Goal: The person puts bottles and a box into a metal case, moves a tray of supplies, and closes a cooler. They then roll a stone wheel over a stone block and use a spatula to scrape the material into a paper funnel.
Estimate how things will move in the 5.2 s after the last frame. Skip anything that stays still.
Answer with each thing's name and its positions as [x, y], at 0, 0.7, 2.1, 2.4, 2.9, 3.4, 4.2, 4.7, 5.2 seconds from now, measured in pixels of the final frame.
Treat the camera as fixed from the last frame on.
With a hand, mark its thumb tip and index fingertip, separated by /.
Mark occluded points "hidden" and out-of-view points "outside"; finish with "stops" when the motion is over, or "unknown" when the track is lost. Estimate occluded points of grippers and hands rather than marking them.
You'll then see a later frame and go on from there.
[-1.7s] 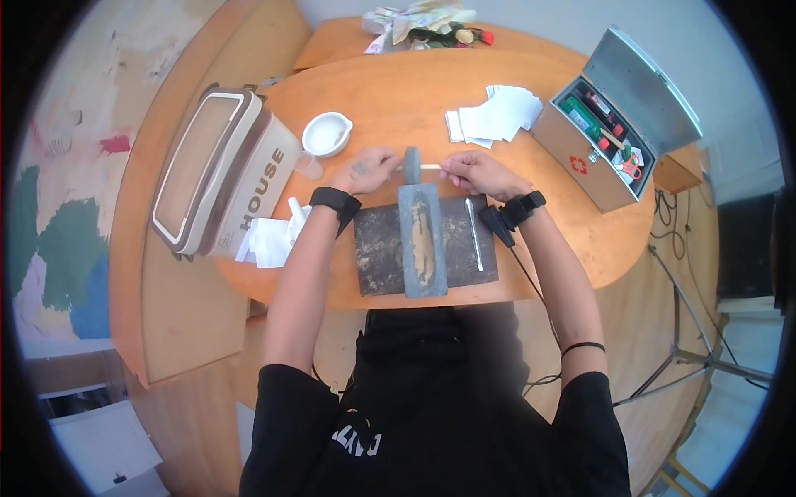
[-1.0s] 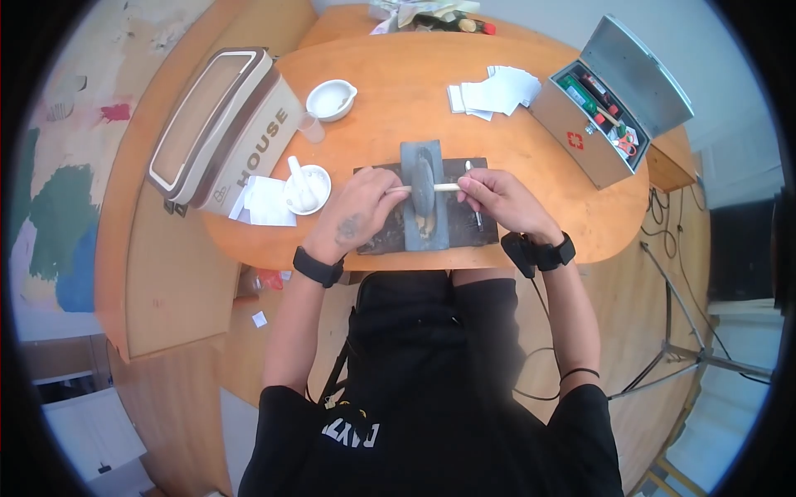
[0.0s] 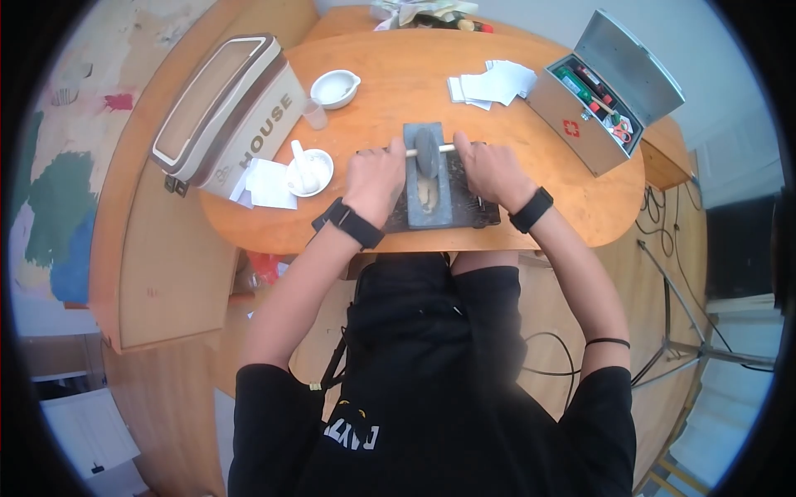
stone grinding wheel with wooden axle: [427, 152] [425, 164] [427, 161] [427, 155] [423, 185] [422, 142] [429, 149] [427, 166] [428, 183]
left hand: [389, 164]/[387, 156] [381, 180]/[381, 167] [388, 167]/[386, 163] [387, 156]/[387, 145] [381, 202]/[382, 187] [382, 157]/[381, 145] [398, 155]/[399, 147] [394, 170]/[392, 165] [376, 195]/[374, 190]
right hand: [472, 161]/[469, 149] [467, 170]/[464, 160] [469, 174]/[464, 162] [469, 171]/[469, 162] [467, 197]/[465, 187] [465, 156]/[459, 140] [477, 172]/[473, 153] [476, 182]/[473, 170] [469, 192]/[463, 180]

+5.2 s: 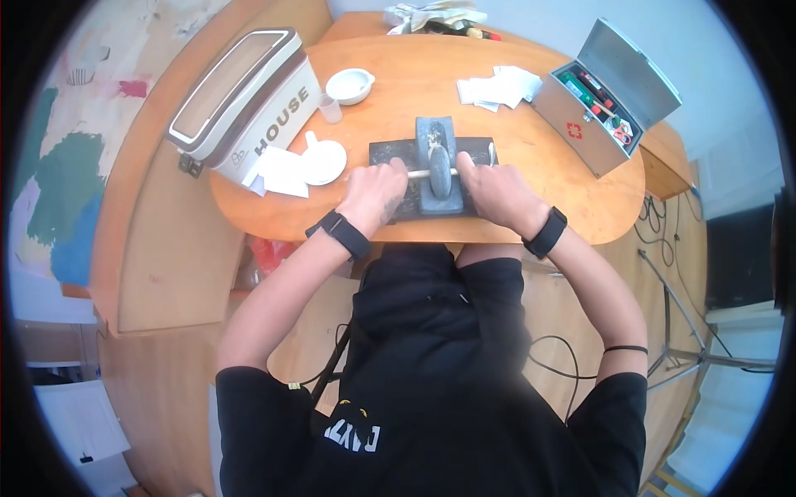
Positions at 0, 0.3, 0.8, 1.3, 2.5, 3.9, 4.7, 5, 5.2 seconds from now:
stone grinding wheel with wooden axle: [439, 173] [435, 136] [438, 143] [438, 157] [438, 135] [439, 137] [447, 160] [438, 131] [439, 139]
left hand: [389, 183]/[387, 178] [396, 143]/[391, 142] [406, 147]/[402, 143] [389, 174]/[387, 168] [395, 147]/[393, 143] [406, 144]/[405, 147] [411, 168]/[408, 166] [403, 138]/[401, 136] [401, 149]/[402, 143]
right hand: [478, 182]/[472, 170] [468, 145]/[465, 134] [480, 157]/[476, 146] [467, 161]/[465, 151] [465, 138]/[465, 132] [483, 148]/[480, 137] [491, 176]/[485, 159] [475, 142]/[473, 131] [476, 148]/[475, 139]

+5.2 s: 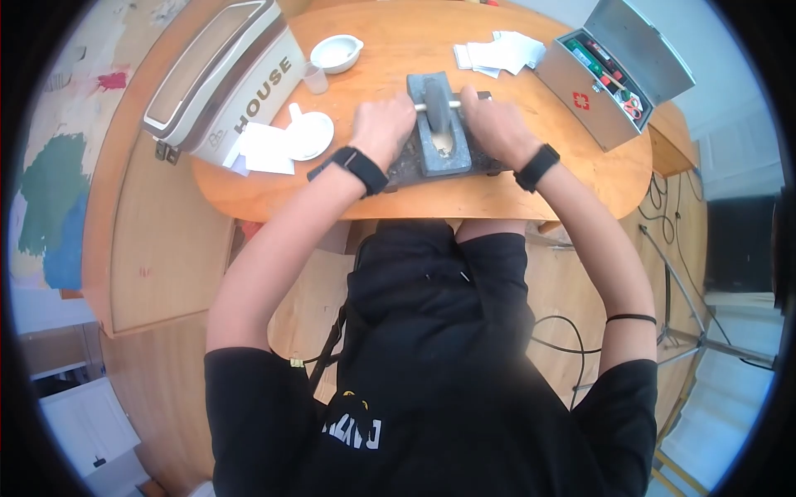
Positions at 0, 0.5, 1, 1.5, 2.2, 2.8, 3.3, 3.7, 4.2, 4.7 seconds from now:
left hand: [393, 117]/[394, 111] [387, 119]/[388, 111] [386, 117]/[386, 111] [385, 116]/[388, 113] [387, 112]/[388, 102] [397, 104]/[391, 104] [397, 102]/[396, 103] [399, 103]/[398, 104] [405, 110]/[401, 112] [407, 94]/[401, 91]
right hand: [477, 116]/[476, 106] [472, 111]/[469, 101] [469, 109]/[470, 103] [467, 102]/[467, 95] [469, 110]/[465, 96] [473, 99]/[474, 94] [476, 103]/[478, 100] [477, 105]/[477, 99] [487, 116]/[480, 105] [481, 105]/[479, 96]

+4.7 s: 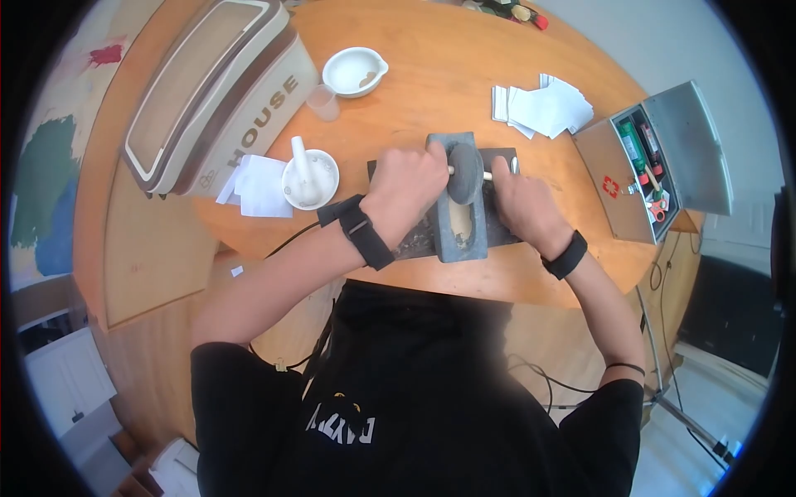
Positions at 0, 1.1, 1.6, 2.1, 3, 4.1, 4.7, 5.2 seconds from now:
stone grinding wheel with wooden axle: [464, 173] [457, 227] [463, 223] [464, 205] [470, 184] [467, 201] stops
left hand: [428, 170]/[422, 167] [393, 262]/[399, 220] [401, 242]/[407, 214] [440, 198]/[425, 198] [448, 157]/[423, 184] [450, 176]/[419, 204] stops
right hand: [506, 188]/[507, 180] [492, 240]/[493, 232] [484, 247]/[496, 233] [494, 217]/[501, 221] [493, 180]/[493, 202] [492, 202]/[493, 220] stops

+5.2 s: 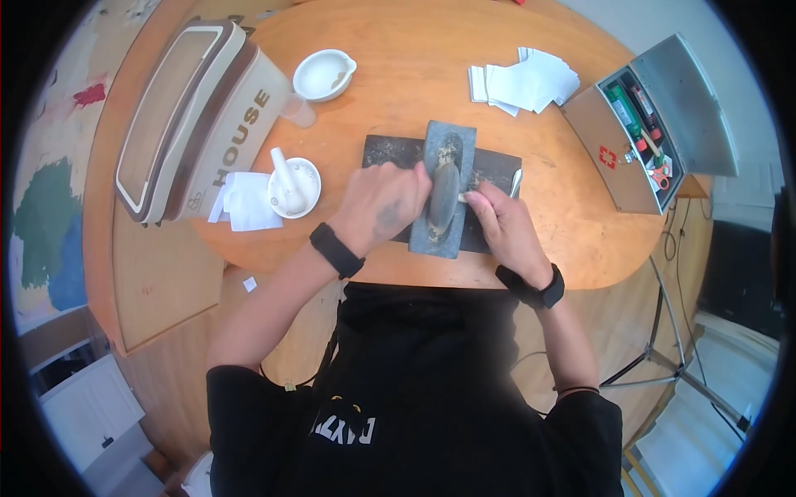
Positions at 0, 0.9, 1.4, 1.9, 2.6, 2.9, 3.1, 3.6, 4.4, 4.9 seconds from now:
stone grinding wheel with wooden axle: [444, 194] [444, 176] [444, 182] [444, 176] [444, 178] [444, 178] [443, 179] [442, 176] [442, 195] [447, 167]
left hand: [423, 170]/[398, 202] [423, 151]/[399, 181] [421, 159]/[396, 190] [423, 150]/[398, 182] [420, 155]/[399, 184] [421, 154]/[400, 183] [421, 153]/[399, 184] [421, 147]/[402, 180] [419, 171]/[397, 204] [426, 141]/[401, 171]
right hand: [470, 195]/[476, 208] [468, 172]/[476, 189] [467, 180]/[478, 198] [468, 172]/[477, 189] [467, 176]/[478, 194] [468, 176]/[478, 195] [467, 176]/[476, 196] [469, 171]/[478, 192] [469, 193]/[478, 210] [472, 166]/[479, 186]

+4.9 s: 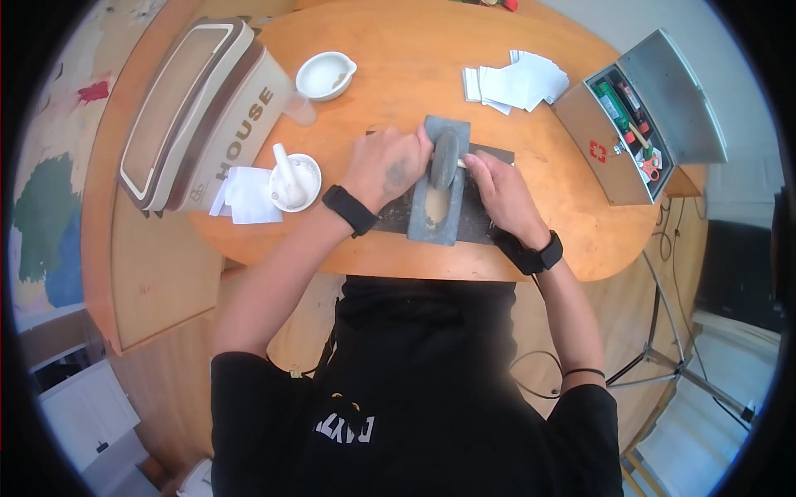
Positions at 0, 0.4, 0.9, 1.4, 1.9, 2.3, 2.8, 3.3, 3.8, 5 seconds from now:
stone grinding wheel with wooden axle: [444, 158] [440, 194] [441, 166] [441, 195] [445, 147] [446, 153] [445, 176] [445, 179] [445, 157] [445, 178]
left hand: [423, 133]/[400, 162] [423, 166]/[399, 198] [420, 143]/[398, 174] [421, 168]/[397, 200] [426, 123]/[402, 153] [428, 127]/[403, 157] [426, 152]/[403, 183] [427, 152]/[405, 183] [425, 131]/[406, 162] [426, 153]/[402, 184]
right hand: [467, 156]/[474, 176] [466, 195]/[475, 213] [466, 162]/[475, 182] [467, 195]/[478, 211] [467, 144]/[481, 167] [469, 150]/[481, 172] [470, 174]/[480, 194] [471, 180]/[480, 196] [469, 156]/[480, 177] [471, 177]/[481, 196]

